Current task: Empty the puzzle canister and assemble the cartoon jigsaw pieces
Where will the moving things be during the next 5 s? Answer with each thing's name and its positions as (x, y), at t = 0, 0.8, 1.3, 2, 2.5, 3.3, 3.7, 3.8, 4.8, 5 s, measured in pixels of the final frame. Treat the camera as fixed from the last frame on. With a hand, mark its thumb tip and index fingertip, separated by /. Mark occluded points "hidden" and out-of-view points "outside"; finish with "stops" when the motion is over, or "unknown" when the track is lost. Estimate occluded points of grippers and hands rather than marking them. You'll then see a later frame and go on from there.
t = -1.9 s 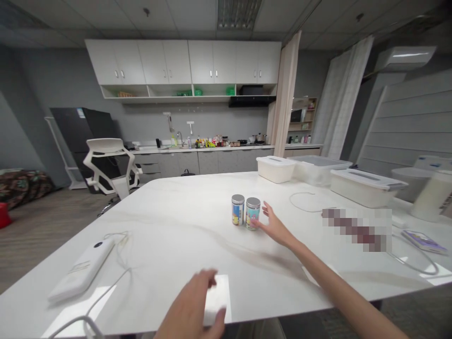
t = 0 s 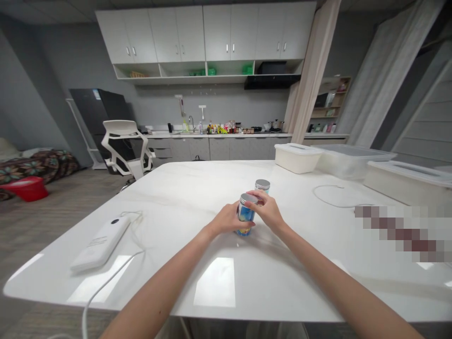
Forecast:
clear plastic puzzle canister: (245, 217) (253, 216) (251, 230) (233, 201) (234, 207) (227, 206) (225, 205) (224, 204) (211, 191) (224, 196)
silver screw lid: (248, 199) (255, 199) (258, 205) (256, 217) (257, 215) (265, 215) stops
blue cartoon picture sheet: (245, 218) (253, 214) (251, 231) (233, 201) (234, 207) (227, 206) (227, 206) (227, 207) (214, 195) (223, 196)
pile of colorful jigsaw pieces: hidden hidden hidden (233, 202) (234, 207) (232, 213) (234, 216) (235, 217) (238, 220) (238, 220)
left hand: (252, 225)/(250, 210) (258, 223)/(255, 214) (253, 236)/(262, 235) (240, 211)/(236, 198) (242, 220)/(241, 200) (221, 202)/(228, 201) (221, 202)/(229, 202) (222, 202)/(229, 201) (215, 194)/(224, 194) (216, 197)/(227, 189)
right hand: (244, 201)/(245, 195) (249, 195)/(247, 193) (262, 209)/(246, 196) (253, 203)/(255, 216) (258, 210)/(259, 210) (243, 217)/(236, 205) (243, 218)/(237, 208) (243, 218)/(236, 208) (240, 214)/(236, 211) (242, 211)/(238, 204)

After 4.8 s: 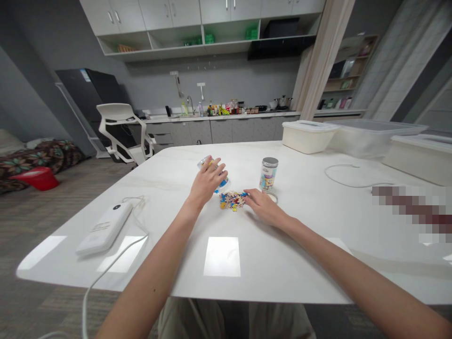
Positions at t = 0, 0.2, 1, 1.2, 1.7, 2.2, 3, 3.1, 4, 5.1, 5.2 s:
clear plastic puzzle canister: (213, 174) (228, 180) (247, 191) (248, 193) (250, 194) (246, 187) (241, 192) (240, 194) (236, 207) (230, 209) (229, 210)
blue cartoon picture sheet: (217, 178) (226, 180) (248, 191) (249, 193) (252, 194) (246, 187) (240, 192) (239, 194) (236, 207) (230, 209) (229, 210)
left hand: (217, 177)/(227, 177) (219, 181)/(231, 171) (239, 188)/(245, 185) (240, 190)/(247, 187) (241, 192)/(249, 188) (241, 194)/(244, 184) (240, 206)/(243, 195) (239, 208)/(243, 197) (244, 220)/(243, 213) (225, 214)/(245, 217) (225, 213)/(244, 217)
right hand: (245, 198)/(241, 194) (248, 195)/(243, 187) (261, 191)/(252, 185) (261, 192)/(257, 187) (259, 194)/(250, 187) (259, 183)/(261, 179) (246, 199)/(242, 203) (246, 202)/(245, 208) (247, 210)/(249, 215) (249, 210)/(241, 210) (249, 208)/(243, 209)

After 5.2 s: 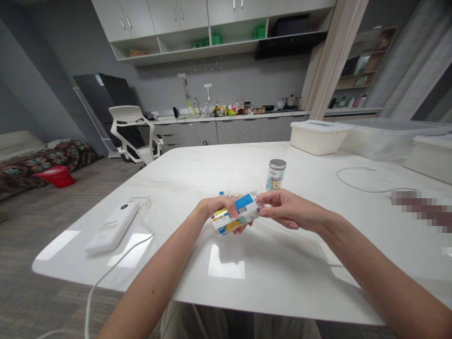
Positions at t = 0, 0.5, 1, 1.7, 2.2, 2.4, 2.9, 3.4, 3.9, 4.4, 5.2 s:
blue cartoon picture sheet: (234, 214) (232, 211) (232, 217) (233, 217) (231, 217) (230, 216) (229, 219) (231, 216) (227, 213) (229, 216) (253, 191)
left hand: (231, 216)/(250, 221) (224, 212)/(246, 221) (221, 217)/(245, 231) (221, 218)/(244, 233) (222, 218)/(248, 231) (222, 218)/(250, 226) (222, 221)/(241, 236) (228, 217)/(246, 229) (226, 209)/(251, 219) (229, 213)/(254, 220) (233, 209)/(250, 204)
right hand: (256, 213)/(249, 213) (259, 201)/(254, 203) (253, 216)/(242, 211) (251, 218)/(244, 215) (251, 214)/(253, 216) (252, 207)/(255, 210) (248, 223)/(249, 229) (254, 205)/(257, 206) (252, 212)/(248, 220) (246, 215)/(251, 223) (272, 174)/(274, 176)

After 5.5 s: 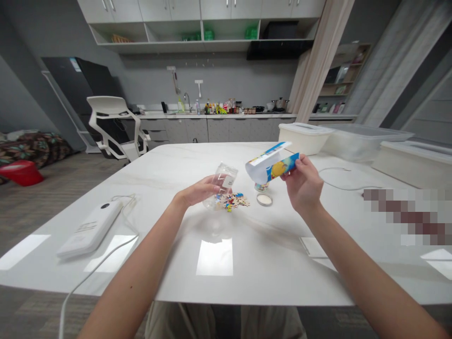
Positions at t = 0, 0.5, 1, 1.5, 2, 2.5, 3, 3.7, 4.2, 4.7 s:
clear plastic puzzle canister: (220, 185) (201, 176) stops
blue cartoon picture sheet: (273, 164) (266, 189) (248, 191) (255, 188) (243, 185) (240, 195) (243, 193) (246, 187) (244, 182) (253, 185)
left hand: (223, 189)/(231, 180) (213, 178)/(196, 167) (247, 190)/(246, 179) (239, 187)/(243, 182) (244, 184)/(242, 178) (244, 189)/(246, 183) (246, 191)/(245, 186) (235, 182)/(237, 174) (240, 188)/(242, 175) (250, 191)/(254, 188)
right hand: (292, 158)/(293, 168) (270, 169)/(267, 176) (251, 180)/(260, 177) (264, 178)/(261, 174) (255, 176)/(251, 171) (246, 186)/(248, 173) (250, 185)/(254, 180) (248, 188)/(249, 181) (247, 188)/(250, 175) (248, 182)/(253, 179)

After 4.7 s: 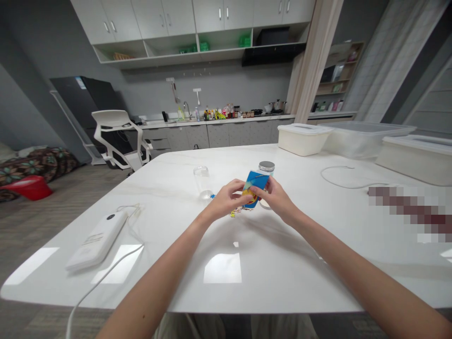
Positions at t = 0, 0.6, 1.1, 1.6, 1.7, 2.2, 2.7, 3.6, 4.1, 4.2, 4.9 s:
clear plastic puzzle canister: (203, 183) (203, 183) (203, 183) (200, 176) (213, 174) (245, 188) (248, 191) (248, 185) (247, 189) (248, 191) (248, 193)
blue cartoon picture sheet: (254, 189) (263, 198) (255, 189) (254, 183) (261, 177) (278, 169) (264, 179) (250, 184) (249, 187) (250, 191) (247, 193)
left hand: (251, 195)/(256, 192) (258, 197)/(254, 189) (256, 203)/(256, 190) (211, 184)/(202, 174) (220, 185)/(213, 172) (245, 198)/(247, 181) (251, 202)/(253, 182) (249, 200)/(247, 180) (253, 203)/(252, 181) (249, 204)/(253, 182) (245, 205)/(252, 188)
right hand: (249, 186)/(254, 183) (247, 199)/(242, 180) (250, 193)/(250, 182) (250, 185)/(257, 177) (257, 179)/(267, 171) (274, 166)/(283, 159) (257, 180)/(266, 168) (268, 183)/(263, 174) (265, 185)/(253, 182) (263, 184)/(249, 184) (256, 188)/(250, 191)

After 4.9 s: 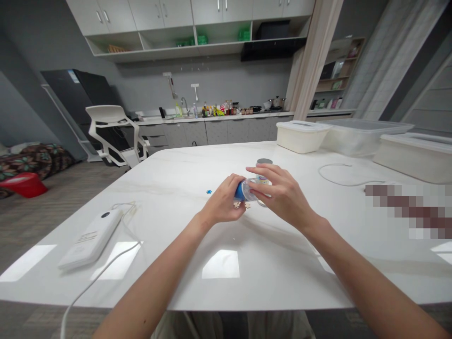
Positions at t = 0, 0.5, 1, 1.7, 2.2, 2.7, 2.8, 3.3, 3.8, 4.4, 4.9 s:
clear plastic puzzle canister: (244, 191) (246, 196) (245, 192) (188, 176) (192, 180) stops
blue cartoon picture sheet: (244, 191) (245, 196) (258, 190) (262, 178) (246, 204) (245, 185) (245, 188) (240, 180) (207, 243) (203, 250) (247, 252)
left hand: (242, 203)/(249, 186) (243, 206)/(250, 190) (241, 205)/(250, 187) (200, 178)/(186, 171) (225, 182)/(218, 165) (237, 174)/(232, 174) (231, 170)/(228, 175) (218, 170)/(222, 176) (221, 258)/(229, 243) (239, 276)/(225, 243) (268, 287)/(255, 241)
right hand: (253, 186)/(247, 188) (254, 185)/(253, 192) (275, 181)/(275, 183) (272, 174)/(269, 171) (251, 190)/(256, 190) (254, 183)/(257, 179) (253, 183)/(257, 180) (260, 179)/(262, 176) (261, 181)/(263, 178) (252, 192)/(253, 188) (274, 177)/(276, 171)

